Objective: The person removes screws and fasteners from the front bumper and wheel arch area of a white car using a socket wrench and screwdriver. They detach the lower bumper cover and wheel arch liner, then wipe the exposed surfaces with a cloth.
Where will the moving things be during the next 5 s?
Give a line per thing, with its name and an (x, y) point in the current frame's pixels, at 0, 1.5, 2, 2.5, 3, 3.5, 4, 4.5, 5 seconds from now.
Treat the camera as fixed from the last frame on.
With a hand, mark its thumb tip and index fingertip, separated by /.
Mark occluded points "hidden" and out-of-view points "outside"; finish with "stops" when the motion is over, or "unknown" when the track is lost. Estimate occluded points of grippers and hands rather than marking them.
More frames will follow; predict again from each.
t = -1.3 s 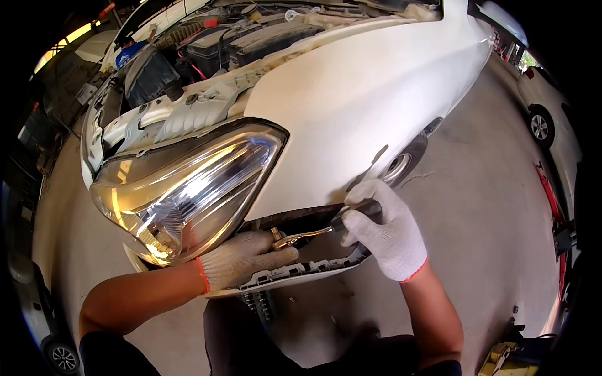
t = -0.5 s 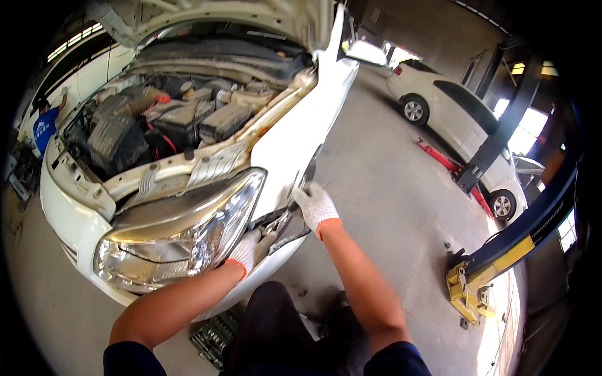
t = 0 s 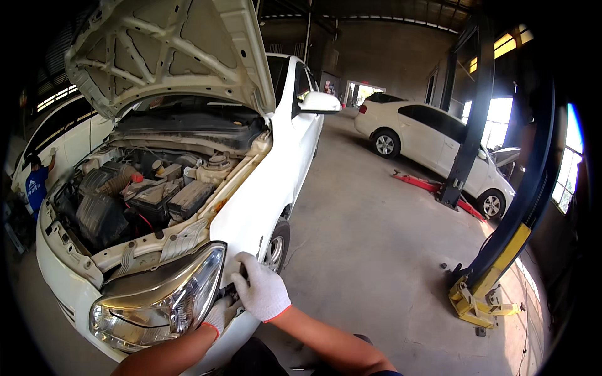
ratchet wrench with black handle: (240, 285) (247, 275) (248, 276) (249, 278) (228, 280) (205, 282) (245, 268) (248, 272) (250, 275)
white front bumper cover: (230, 337) (222, 334) (210, 356) (227, 333) (204, 355) (214, 343) (220, 338) (204, 360) (224, 335)
left hand: (246, 295)/(245, 295) (228, 293)/(235, 294) (229, 292)/(235, 294) (231, 294)/(236, 296) stops
right hand: (238, 277)/(241, 263) (249, 264)/(251, 256) (224, 295)/(222, 279) (257, 262)/(259, 255) (232, 282)/(229, 269) (237, 278)/(233, 264) (251, 267)/(252, 256) (214, 301)/(205, 286) (252, 268)/(253, 257)

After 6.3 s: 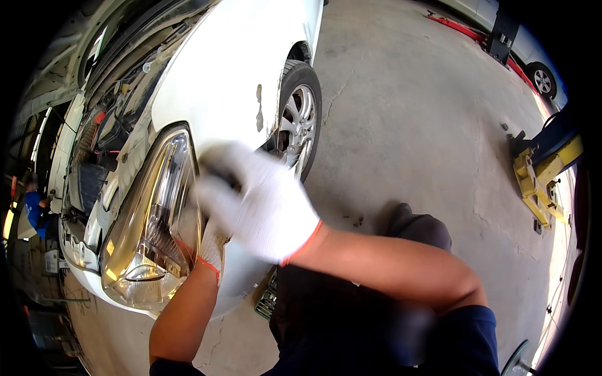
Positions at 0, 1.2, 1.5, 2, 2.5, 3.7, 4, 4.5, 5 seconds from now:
ratchet wrench with black handle: (214, 183) (250, 156) (261, 163) (186, 259) (222, 182) (270, 170) (281, 169) (279, 147) (273, 128)
black plastic bumper bracket: (233, 183) (233, 183) (233, 183) (233, 183) (233, 183) (233, 183) (233, 183) (225, 187) (218, 181)
white front bumper cover: (240, 273) (249, 257) (254, 251) (226, 303) (243, 264) (260, 260) (256, 262) (261, 250) (263, 246)
left hand: (247, 191)/(258, 192) (255, 196)/(263, 193) (257, 193)/(265, 192) (244, 196)/(254, 193) (254, 196)/(264, 193) (278, 207)/(282, 201) (278, 205)/(283, 191) (270, 210)/(272, 190) (255, 186)/(272, 194)
right hand: (223, 174)/(229, 161) (218, 168)/(223, 152) (229, 137)/(236, 136) (201, 238)/(200, 215) (219, 176)/(223, 160) (249, 194)/(255, 182) (256, 191)/(249, 178) (261, 165)/(249, 169) (258, 155)/(254, 165)

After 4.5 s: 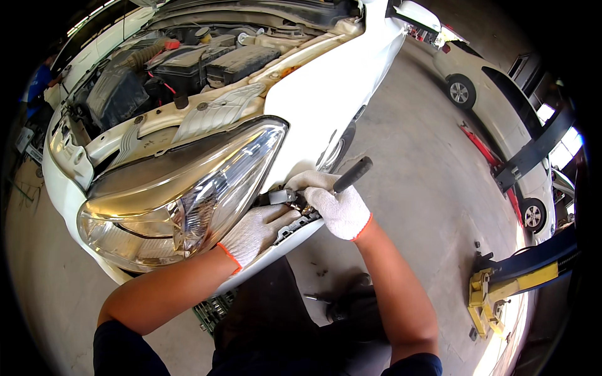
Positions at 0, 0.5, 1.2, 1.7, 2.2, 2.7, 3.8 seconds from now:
ratchet wrench with black handle: (332, 188) (332, 170) (304, 169) (427, 162) (342, 272) (383, 243) (226, 20)
black plastic bumper bracket: (287, 196) (293, 191) (289, 184) (381, 169) (325, 297) (318, 288) (318, 288)
white front bumper cover: (263, 260) (266, 258) (259, 256) (261, 256) (272, 249) (276, 255) (266, 255)
left hand: (291, 231)/(298, 215) (289, 205)/(293, 218) (290, 215)/(287, 227) (293, 223)/(290, 234) (286, 220)/(278, 231) (288, 235)/(291, 227) (268, 218)/(262, 235)
right hand: (311, 193)/(296, 190) (310, 183)/(297, 188) (291, 188)/(294, 177) (415, 156)/(398, 167) (335, 271)/(339, 282) (383, 241)/(380, 245) (227, 42)/(227, 48)

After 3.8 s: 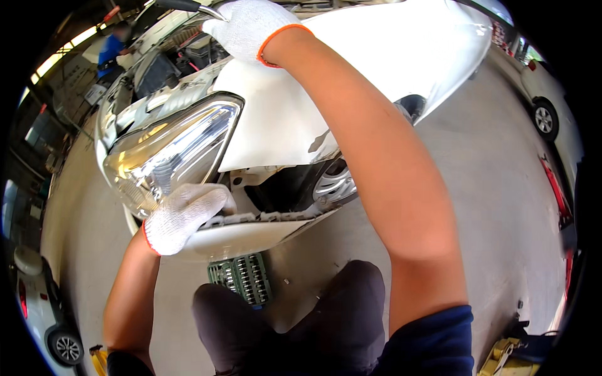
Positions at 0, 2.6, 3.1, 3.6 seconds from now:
ratchet wrench with black handle: (202, 9) hidden hidden (184, 8)
white front bumper cover: (240, 238) (233, 217) stops
left hand: (219, 200)/(223, 216) (257, 293)/(256, 294) (293, 288)/(291, 284) (262, 256)/(267, 258)

